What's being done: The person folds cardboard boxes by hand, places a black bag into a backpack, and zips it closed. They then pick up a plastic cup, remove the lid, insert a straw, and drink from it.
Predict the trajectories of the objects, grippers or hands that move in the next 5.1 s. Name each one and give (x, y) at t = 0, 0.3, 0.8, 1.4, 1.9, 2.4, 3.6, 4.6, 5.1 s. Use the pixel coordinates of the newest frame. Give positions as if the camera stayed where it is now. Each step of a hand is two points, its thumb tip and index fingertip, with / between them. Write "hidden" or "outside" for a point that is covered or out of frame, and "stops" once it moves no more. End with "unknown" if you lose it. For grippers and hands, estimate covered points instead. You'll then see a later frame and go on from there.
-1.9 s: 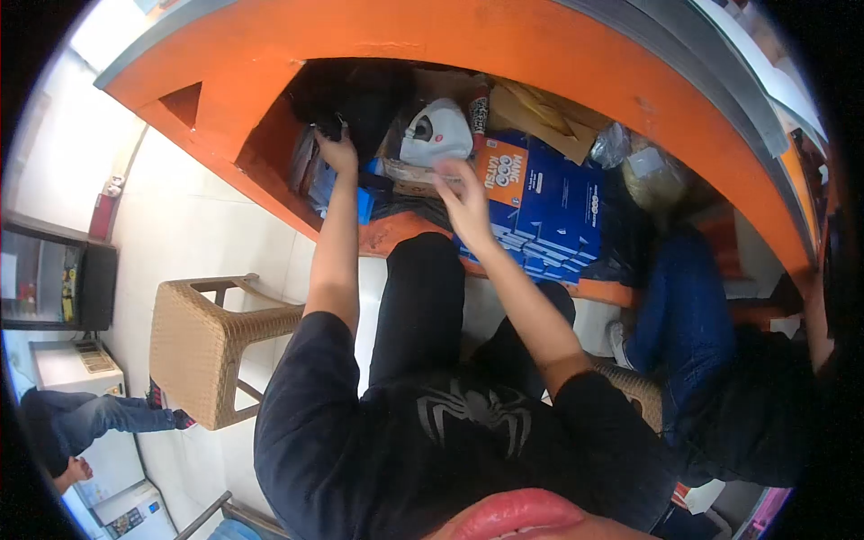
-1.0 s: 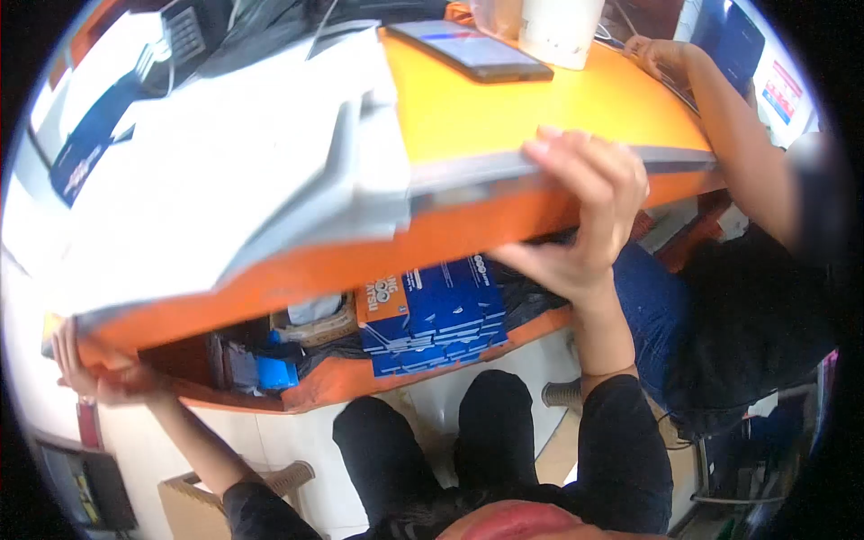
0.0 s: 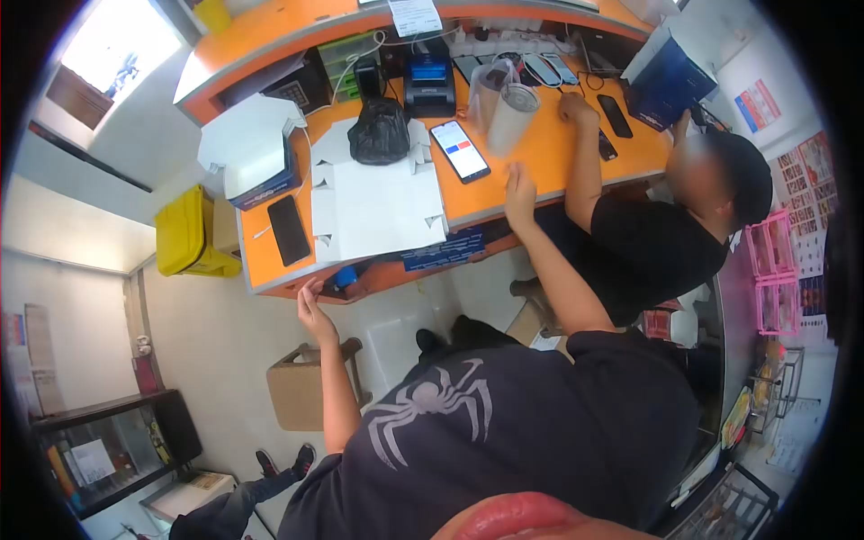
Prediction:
cream steel tumbler: (512, 119) (514, 118) (524, 123) (409, 195) (379, 223) (410, 202) (467, 194) stops
clear round tumbler lid: (520, 99) (518, 99) (525, 101) (393, 163) (354, 187) (402, 165) (468, 164) stops
left hand: (303, 290)/(315, 280) (311, 273)/(323, 266) (341, 197)/(355, 198) (407, 203)/(381, 152) (371, 220)/(349, 175) (412, 202)/(395, 156) (483, 198)/(459, 153) stops
right hand: (508, 168)/(506, 171) (507, 116)/(542, 87) (508, 109)/(537, 79) (437, 182)/(460, 141) (524, 356)/(527, 357) (490, 197)/(497, 197) (451, 186)/(454, 141) (452, 189)/(457, 149) (450, 186)/(454, 148)

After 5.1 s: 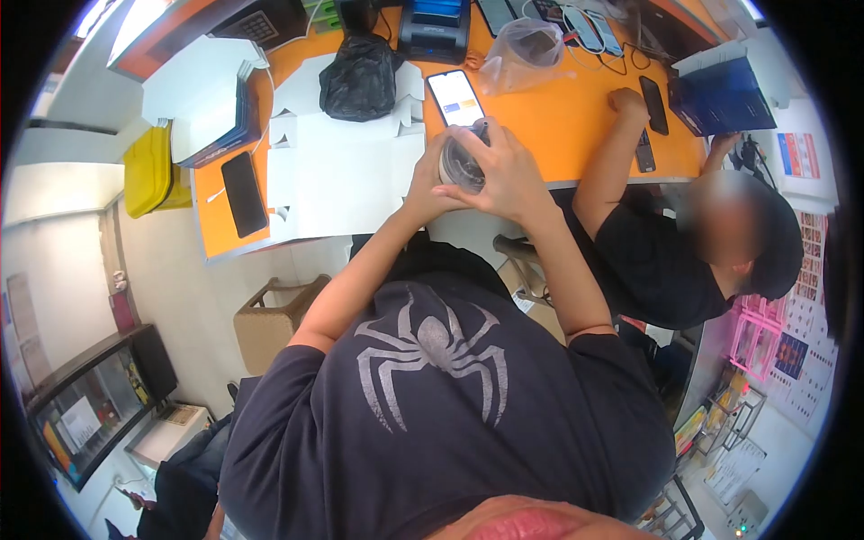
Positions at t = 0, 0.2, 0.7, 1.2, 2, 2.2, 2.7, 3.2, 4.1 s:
clear round tumbler lid: (466, 155) (466, 155) (467, 154) (479, 146) (533, 155) (564, 155) (515, 167) stops
left hand: (483, 197)/(455, 128) (481, 196)/(452, 128) (481, 196)/(455, 128) (484, 200)/(459, 133) (487, 193)/(466, 130) (487, 191)/(468, 129) (487, 196)/(465, 130) (486, 193)/(465, 132) (558, 54)/(526, 1)
right hand: (435, 194)/(451, 133) (438, 194)/(458, 134) (436, 193)/(451, 131) (458, 175)/(465, 121) (550, 174)/(535, 109) (605, 155)/(572, 112) (502, 166)/(534, 152) (523, 135)/(560, 123) (553, 64)/(589, 51)

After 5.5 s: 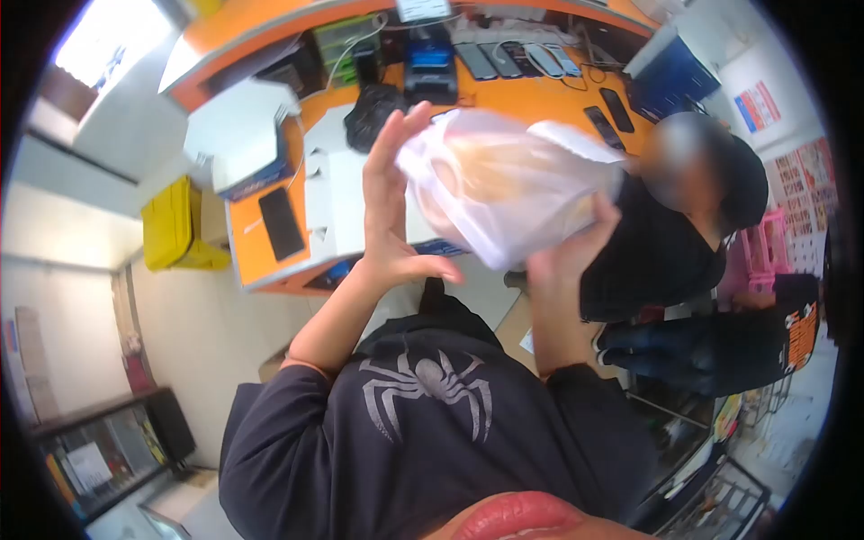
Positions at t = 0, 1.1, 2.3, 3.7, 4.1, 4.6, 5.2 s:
plastic cup of brown drink: (502, 186) (329, 358) (314, 381) (342, 397) (349, 363) (333, 371) (362, 306)
clear plastic bag with receipt: (502, 186) (336, 354) (324, 371) (345, 387) (348, 358) (334, 365) (359, 301)
left hand: (463, 299)/(388, 113) (290, 334)/(316, 321) (274, 401)/(279, 362) (255, 436)/(297, 381) (208, 373)/(235, 343) (210, 370)/(232, 345) (217, 366)/(237, 339)
right hand: (603, 192)/(573, 154) (349, 392)/(321, 330) (361, 390)/(330, 299) (392, 323)/(338, 292) (381, 329)/(337, 323) (380, 332)/(343, 323) (397, 305)/(355, 302)

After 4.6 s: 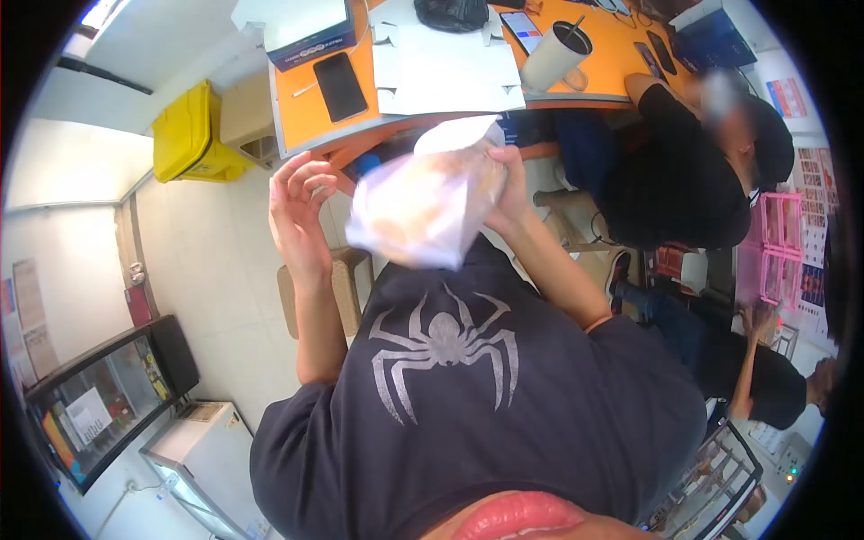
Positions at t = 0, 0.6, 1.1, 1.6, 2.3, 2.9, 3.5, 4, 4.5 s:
plastic cup of brown drink: (425, 202) (453, 145) (434, 167) (348, 115) (321, 103) (264, 101) (274, 92) (266, 89) (255, 81)
clear plastic bag with receipt: (425, 197) (448, 141) (433, 169) (347, 123) (315, 113) (265, 105) (277, 97) (270, 94) (245, 76)
red drinking straw: hidden hidden hidden (348, 67) (315, 52) (263, 67) outside (323, 16) (317, 27)
clear straw wrapper: hidden hidden hidden (347, 64) (315, 52) (263, 67) outside (323, 16) (317, 27)
left hand: (269, 183)/(306, 154) (280, 179)/(312, 150) (282, 151)/(308, 119) (403, 127)/(334, 105) (353, 120)/(311, 122) (295, 92)/(261, 86) (299, 97)/(262, 84) (298, 116)/(234, 103) (225, 106)/(195, 103)
right hand: (498, 148)/(450, 139) (497, 141)/(448, 137) (472, 140)/(460, 117) (352, 144)/(340, 81) (332, 117)/(306, 46) (263, 123)/(255, 70) outside outside (306, 7)/outside

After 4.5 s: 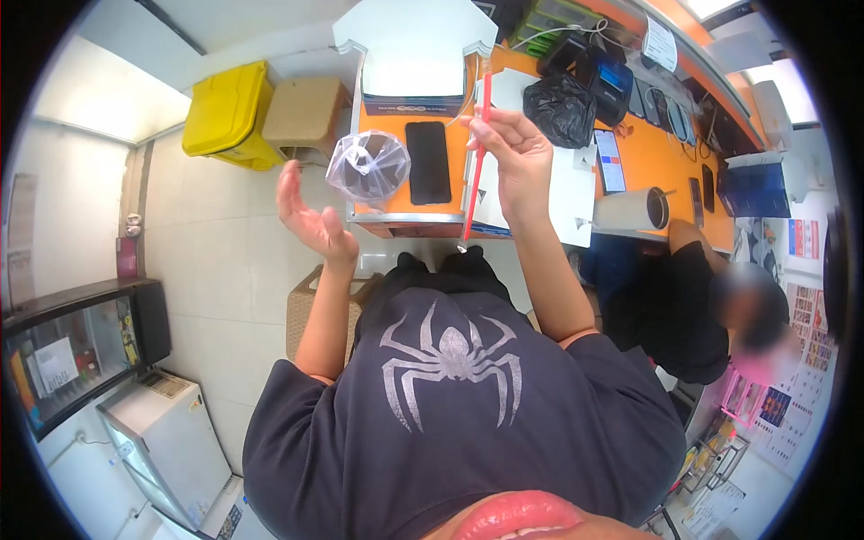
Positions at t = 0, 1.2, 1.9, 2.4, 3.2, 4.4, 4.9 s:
clear plastic bag with receipt: (367, 167) (376, 163) (374, 161) (348, 167) (348, 167) (330, 205) (326, 206)
red drinking straw: (478, 158) (510, 138) (479, 122) (415, 193) (312, 236) (296, 235) (285, 225)
clear straw wrapper: (478, 158) (507, 140) (477, 127) (422, 228) (465, 186) (366, 118) (329, 120)
left hand: (337, 203)/(291, 170) (365, 185)/(357, 164) (331, 194)/(326, 173) (388, 147)/(418, 160) (239, 175)/(263, 168) (328, 218)/(334, 213) (336, 215)/(334, 201)
right hand: (477, 125)/(480, 109) (509, 104)/(509, 142) (462, 112)/(462, 137) (395, 212)/(411, 233) (480, 176)/(468, 161) (391, 152)/(378, 162) (358, 158)/(354, 159)

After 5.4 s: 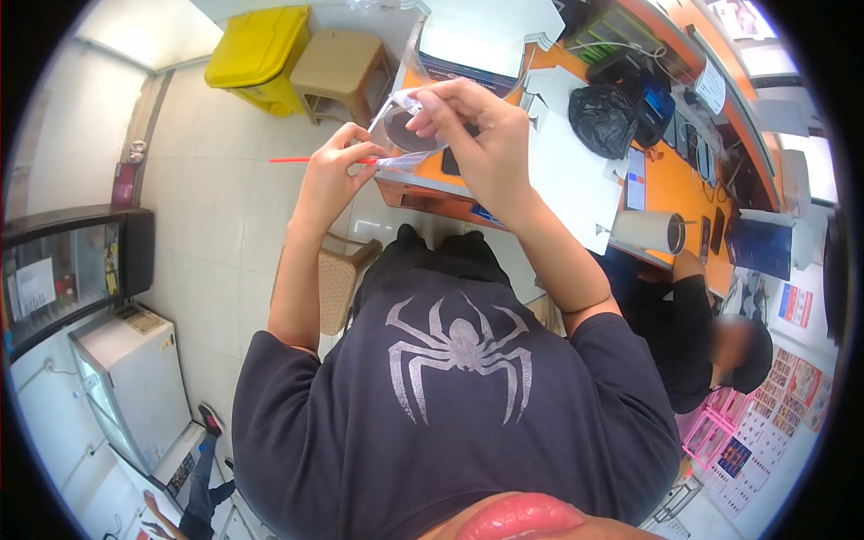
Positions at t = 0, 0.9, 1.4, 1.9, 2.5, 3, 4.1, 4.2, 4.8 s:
plastic cup of brown drink: (410, 128) (410, 128) (410, 128) (410, 128) (410, 128) (410, 128) (417, 124) (417, 125) (424, 117)
clear plastic bag with receipt: (404, 135) (397, 126) (399, 121) (391, 127) (393, 129) (402, 126) (404, 156) (404, 159) (390, 144)
red drinking straw: (321, 161) (323, 161) (320, 155) (323, 166) (314, 150) (322, 145) (365, 174) (364, 175) (388, 174)
clear straw wrapper: (397, 84) (365, 104) hidden hidden hidden hidden hidden hidden hidden
left hand: (375, 166)/(381, 154) (370, 156)/(373, 146) (363, 159)/(371, 142) (365, 161)/(369, 145) (362, 158)/(364, 145) (368, 156)/(369, 142) (425, 160)/(395, 129) (426, 163)/(397, 127) (300, 101)/(349, 80)
right hand: (427, 102)/(414, 101) (396, 140)/(396, 133) (391, 153)/(392, 147) (388, 155)/(382, 143) (397, 155)/(389, 146) (386, 147)/(379, 130) (410, 161)/(415, 133) (410, 162)/(414, 132) (475, 168)/(466, 148)

